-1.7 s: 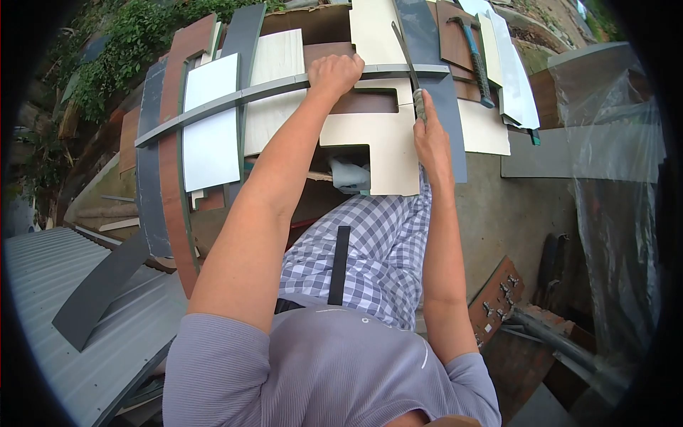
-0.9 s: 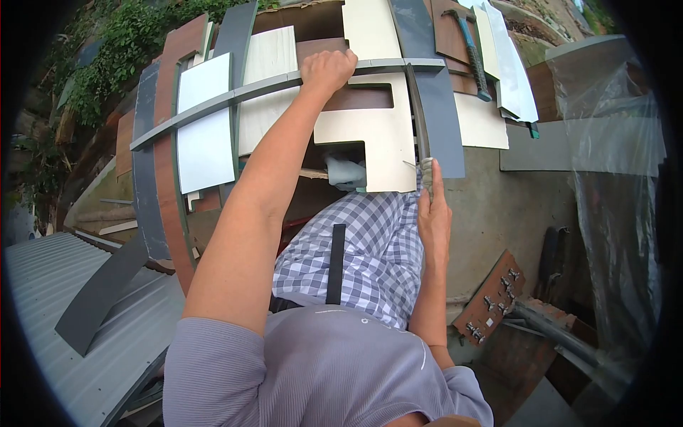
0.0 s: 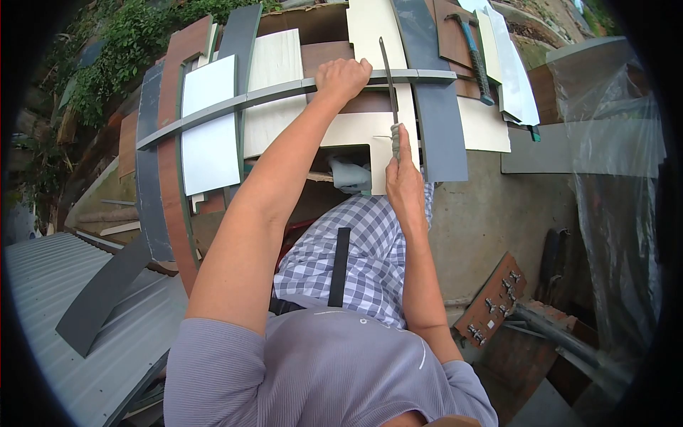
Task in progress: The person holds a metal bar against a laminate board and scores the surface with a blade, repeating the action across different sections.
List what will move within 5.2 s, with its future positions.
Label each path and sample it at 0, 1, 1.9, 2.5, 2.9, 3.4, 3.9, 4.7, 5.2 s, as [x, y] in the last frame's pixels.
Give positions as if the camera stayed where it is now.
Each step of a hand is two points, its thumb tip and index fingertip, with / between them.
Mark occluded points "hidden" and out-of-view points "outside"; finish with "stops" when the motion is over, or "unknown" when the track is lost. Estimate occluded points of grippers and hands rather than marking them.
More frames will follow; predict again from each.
hand saw blade with wrapped handle: [394, 109] [393, 71] [401, 119] [397, 85] [394, 70] [401, 122] [396, 75] [397, 85] [402, 135]
left hand: [361, 60]/[349, 77] [369, 62]/[358, 79] [370, 63]/[357, 79] [375, 74]/[359, 92] [372, 63]/[358, 82] [370, 61]/[358, 78] [373, 63]/[359, 81] [374, 67]/[361, 83] [376, 71]/[362, 88]
right hand: [396, 163]/[406, 127] [398, 114]/[404, 83] [402, 174]/[410, 138] [396, 136]/[405, 104] [396, 113]/[406, 83] [402, 177]/[411, 141] [400, 120]/[404, 88] [398, 130]/[406, 96] [403, 190]/[415, 153]

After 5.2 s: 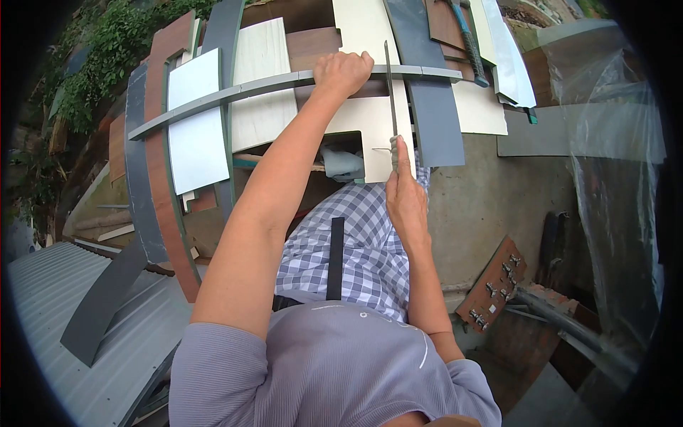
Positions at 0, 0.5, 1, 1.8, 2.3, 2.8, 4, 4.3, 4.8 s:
hand saw blade with wrapped handle: [394, 120] [388, 73] [384, 50] [387, 58] [397, 109] [392, 98] [386, 65] [388, 80] [387, 62]
left hand: [364, 54]/[350, 73] [360, 41]/[348, 59] [359, 40]/[347, 58] [359, 41]/[349, 57] [361, 42]/[350, 57] stops
right hand: [397, 177]/[408, 137] [392, 123]/[396, 89] [393, 98]/[396, 66] [393, 107]/[397, 74] [400, 167]/[409, 129] [395, 152]/[400, 117] [390, 93]/[394, 67] [390, 125]/[395, 92] [392, 102]/[395, 69]

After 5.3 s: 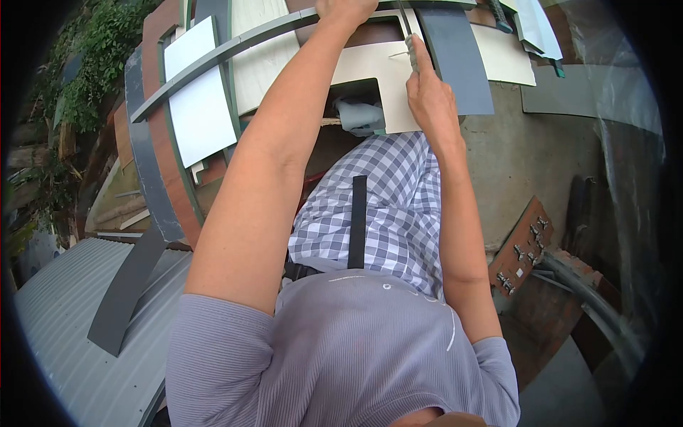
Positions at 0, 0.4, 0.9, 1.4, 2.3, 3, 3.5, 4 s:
hand saw blade with wrapped handle: [408, 27] [400, 10] [399, 4] [410, 31] [400, 2] [403, 10] [404, 15] [416, 55]
right hand: [418, 77]/[418, 41] [411, 58]/[410, 25] [409, 45]/[409, 12] [420, 86]/[424, 48] [409, 49]/[411, 15] [412, 56]/[413, 22] [417, 66]/[418, 31] [424, 115]/[430, 74]

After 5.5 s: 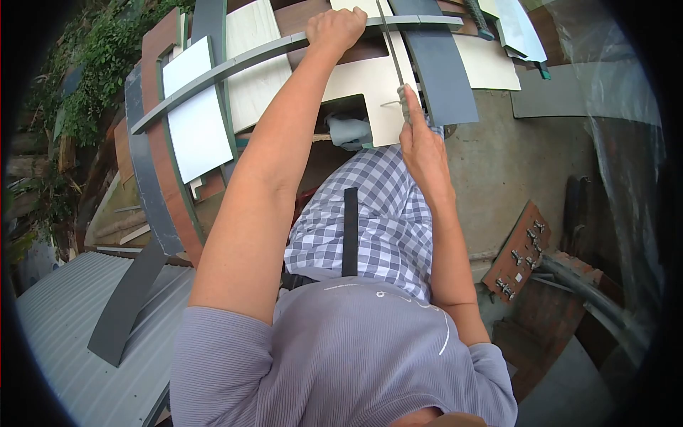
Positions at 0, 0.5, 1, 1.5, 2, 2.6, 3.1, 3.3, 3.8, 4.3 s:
hand saw blade with wrapped handle: [398, 70] [392, 74] [389, 39] [389, 41] [397, 80] [391, 57] [383, 17] [389, 39] [390, 34] [395, 51]
right hand: [408, 129]/[412, 88] [399, 133]/[403, 93] [400, 89]/[401, 53] [401, 92]/[402, 57] [404, 137]/[406, 97] [400, 115]/[401, 78] [395, 62]/[394, 28] [396, 89]/[397, 53] [403, 82]/[399, 48] [406, 102]/[406, 66]

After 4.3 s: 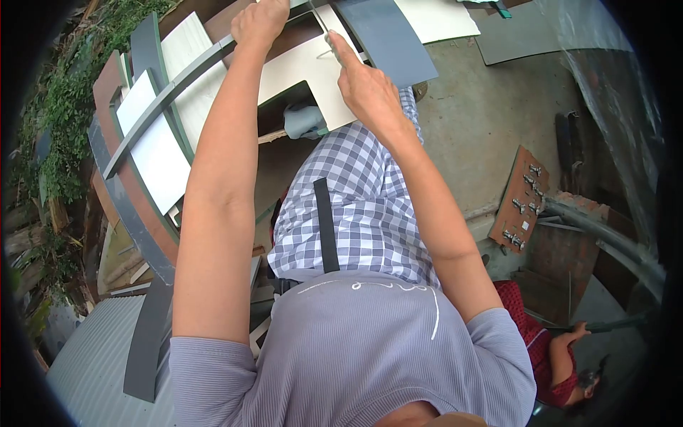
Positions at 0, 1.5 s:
hand saw blade with wrapped handle: [322, 26] [304, 4]
long grey metal bar: [215, 53] [195, 61]
left hand: outside/[268, 16] outside/[271, 3]
right hand: [349, 75]/[339, 38] [332, 51]/[321, 18]

